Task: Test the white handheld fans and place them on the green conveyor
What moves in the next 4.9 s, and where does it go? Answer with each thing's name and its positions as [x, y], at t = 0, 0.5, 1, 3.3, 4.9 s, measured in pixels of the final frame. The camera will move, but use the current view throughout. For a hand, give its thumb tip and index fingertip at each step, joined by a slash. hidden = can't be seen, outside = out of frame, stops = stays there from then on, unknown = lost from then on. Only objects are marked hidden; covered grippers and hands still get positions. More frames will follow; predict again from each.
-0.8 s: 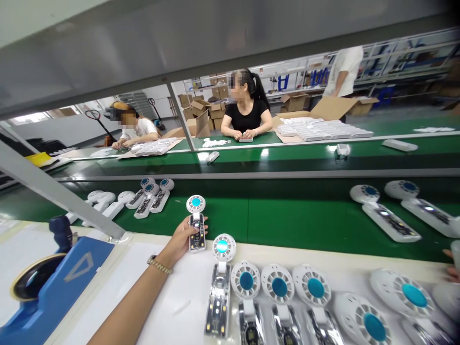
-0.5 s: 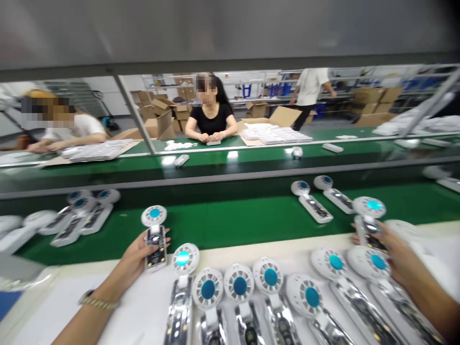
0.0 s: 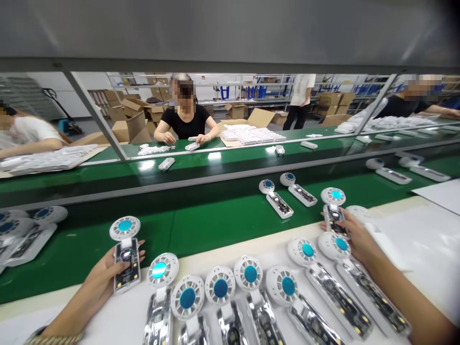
white handheld fan with blue center: [126, 254] [127, 254] [127, 255] [125, 251] [138, 248]
left hand: [135, 258]/[134, 241] [135, 258]/[135, 241] [134, 259]/[134, 241] [141, 243]/[139, 235] [152, 252]/[147, 238]

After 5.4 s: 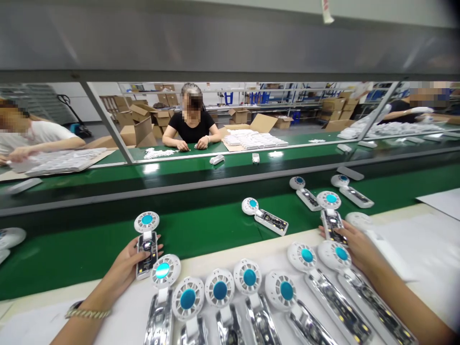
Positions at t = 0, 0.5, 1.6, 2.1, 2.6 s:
white handheld fan with blue center: [147, 244] [147, 244] [125, 242] [112, 238] [112, 238]
white handheld fan with blue center: [331, 218] [332, 218] [310, 209] [294, 210] [294, 210]
white handheld fan with blue center: [304, 194] [304, 194] [304, 194] [304, 194] [257, 195]
white handheld fan with blue center: [351, 192] [351, 192] [351, 192] [323, 197] [355, 203]
left hand: [156, 251]/[152, 235] [156, 251]/[152, 235] [129, 226]/[123, 232] [234, 196]/[226, 198] [259, 200]/[253, 194]
right hand: [333, 227]/[330, 218] [333, 226]/[329, 218] [301, 199]/[302, 204] [304, 204]/[314, 205] [311, 212]/[312, 204]

